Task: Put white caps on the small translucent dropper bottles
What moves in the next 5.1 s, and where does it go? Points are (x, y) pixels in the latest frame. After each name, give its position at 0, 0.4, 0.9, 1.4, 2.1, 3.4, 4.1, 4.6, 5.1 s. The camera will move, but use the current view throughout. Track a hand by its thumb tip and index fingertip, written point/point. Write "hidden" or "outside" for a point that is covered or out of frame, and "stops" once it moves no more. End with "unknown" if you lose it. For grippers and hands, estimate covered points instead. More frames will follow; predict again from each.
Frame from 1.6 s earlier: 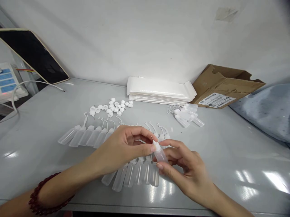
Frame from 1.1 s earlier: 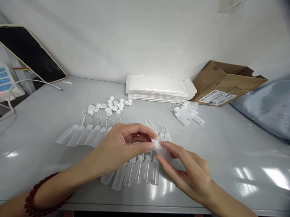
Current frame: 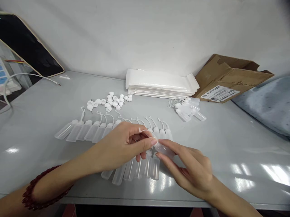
translucent dropper bottle: (164, 149) (165, 150) (164, 150) (164, 151) (166, 152) (199, 106) hidden hidden hidden
translucent dropper bottle: (155, 168) (155, 168) (155, 168) (155, 168) (155, 168) (155, 168) (155, 168) (155, 168) (160, 180)
small white cap: (154, 140) (156, 142) (155, 144) (156, 144) (157, 146) hidden hidden hidden hidden
left hand: (157, 142)/(156, 151) (157, 144)/(154, 152) (155, 143)/(150, 155) (157, 144)/(154, 154) (157, 143)/(154, 153) (119, 107)/(118, 109) (138, 114)/(133, 116) (139, 114)/(134, 116) (141, 117)/(136, 119)
right hand: (163, 155)/(159, 143) (163, 157)/(159, 144) (162, 157)/(157, 144) (163, 156)/(160, 144) (163, 155)/(160, 144) (195, 106)/(196, 103) (157, 175)/(158, 157) (150, 188)/(156, 153) (152, 190)/(153, 152)

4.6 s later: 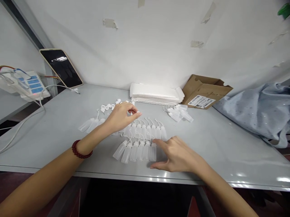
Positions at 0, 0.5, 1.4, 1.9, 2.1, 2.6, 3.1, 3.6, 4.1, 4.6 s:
translucent dropper bottle: (153, 153) (156, 151) (156, 137) (157, 134) (157, 134) (158, 134) (158, 132) (160, 134) stops
small white cap: (138, 113) (140, 114) (151, 125) (151, 127) (151, 127) (151, 129) (152, 128) (153, 129) (152, 130) (153, 128)
left hand: (141, 113)/(137, 115) (143, 114)/(139, 117) (154, 124)/(151, 129) (151, 128)/(148, 129) (152, 127)/(150, 128) (152, 129)/(150, 130) (152, 130)/(154, 126) (153, 127)/(151, 127) (153, 133)/(153, 129) (154, 128)/(153, 130)
right hand: (150, 167)/(154, 145) (151, 166)/(151, 141) (153, 149)/(153, 125) (156, 140)/(153, 128) (156, 139)/(154, 126) (157, 141)/(153, 130) (160, 134)/(154, 129) (158, 139)/(154, 129) (159, 136)/(154, 130) (159, 136)/(155, 127)

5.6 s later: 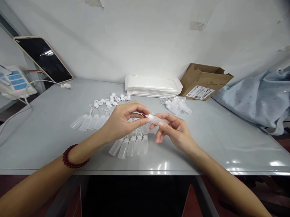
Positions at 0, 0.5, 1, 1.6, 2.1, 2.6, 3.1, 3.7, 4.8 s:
translucent dropper bottle: (157, 121) (159, 125) (159, 121) (157, 126) (158, 127) (184, 99) (180, 101) hidden hidden
small white cap: (150, 117) (151, 121) (151, 119) (150, 124) (150, 124) (180, 95) hidden hidden hidden
left hand: (151, 119)/(151, 117) (151, 120)/(147, 128) (151, 119)/(150, 124) (150, 126)/(148, 131) (148, 126)/(146, 132) (121, 97)/(124, 96) (130, 110)/(130, 112) (130, 111)/(129, 115) (131, 111)/(130, 115)
right hand: (158, 123)/(153, 119) (156, 129)/(154, 121) (157, 124)/(154, 120) (156, 123)/(158, 129) (156, 122)/(157, 135) (181, 99)/(182, 105) (177, 103)/(177, 102) (141, 159)/(146, 136) (142, 163)/(145, 136)

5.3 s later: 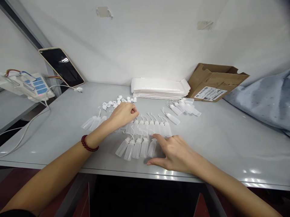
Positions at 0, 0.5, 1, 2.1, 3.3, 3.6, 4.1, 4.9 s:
translucent dropper bottle: (152, 148) (154, 147) (153, 147) (157, 137) (155, 137) (156, 137) (157, 137) (157, 133)
small white cap: (138, 112) (138, 113) (138, 112) (155, 122) (156, 126) (156, 126) (156, 125) (158, 124)
left hand: (137, 113)/(136, 116) (138, 113)/(136, 117) (137, 113)/(136, 117) (155, 121)/(158, 121) (157, 124)/(152, 127) (156, 125)/(156, 127) (156, 125)/(160, 125) (164, 130)/(162, 128)
right hand: (147, 163)/(154, 139) (150, 155)/(157, 143) (154, 154)/(152, 137) (159, 151)/(154, 125) (159, 145)/(150, 135) (160, 145)/(151, 132) (160, 146)/(153, 131) (160, 144)/(156, 119)

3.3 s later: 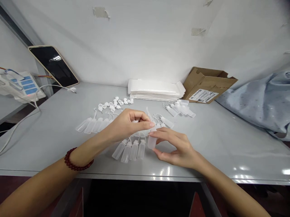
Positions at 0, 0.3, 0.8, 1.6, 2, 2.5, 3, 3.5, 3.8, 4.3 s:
translucent dropper bottle: (152, 139) (153, 138) (154, 139) (154, 135) (159, 129) (159, 129) (152, 134) (156, 131) stops
small white cap: (154, 127) (153, 127) (153, 127) (155, 126) (157, 121) (154, 124) (148, 127) (153, 124) stops
left hand: (154, 125)/(150, 129) (153, 126)/(153, 128) (153, 126)/(157, 127) (161, 131)/(159, 129) (163, 129)/(159, 126) (144, 113)/(148, 106) (149, 116)/(153, 108) (157, 121)/(155, 110) (159, 127)/(159, 123) (157, 126)/(159, 121)
right hand: (156, 147)/(148, 137) (157, 147)/(149, 134) (158, 147)/(150, 133) (157, 145)/(153, 121) (159, 138)/(156, 116) (158, 135)/(154, 120) (151, 140)/(148, 130) (154, 135)/(152, 125) (156, 135)/(154, 124) (153, 140)/(153, 127)

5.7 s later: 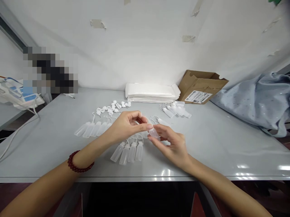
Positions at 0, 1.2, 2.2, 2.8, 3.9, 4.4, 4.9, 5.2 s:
translucent dropper bottle: (154, 133) (155, 132) (154, 133) (187, 104) hidden hidden hidden hidden
translucent dropper bottle: (163, 122) (163, 122) (163, 122) (163, 122) (166, 121) (164, 120) (166, 116) (177, 107)
small white cap: (150, 125) (151, 125) (150, 126) (184, 99) hidden hidden hidden hidden
small white cap: hidden hidden hidden hidden (132, 108) (149, 120) (145, 120) (144, 119)
left hand: (151, 127)/(148, 125) (151, 127)/(149, 129) (153, 127)/(150, 134) (123, 107)/(125, 106) (131, 108)/(130, 110) (148, 123)/(148, 123) (145, 123)/(144, 123) (143, 122)/(142, 123)
right hand: (151, 138)/(151, 128) (153, 137)/(154, 127) (152, 137)/(154, 126) (183, 103)/(187, 101) (163, 123)/(159, 120) (162, 122)/(157, 118) (165, 119)/(160, 115) (178, 108)/(177, 104)

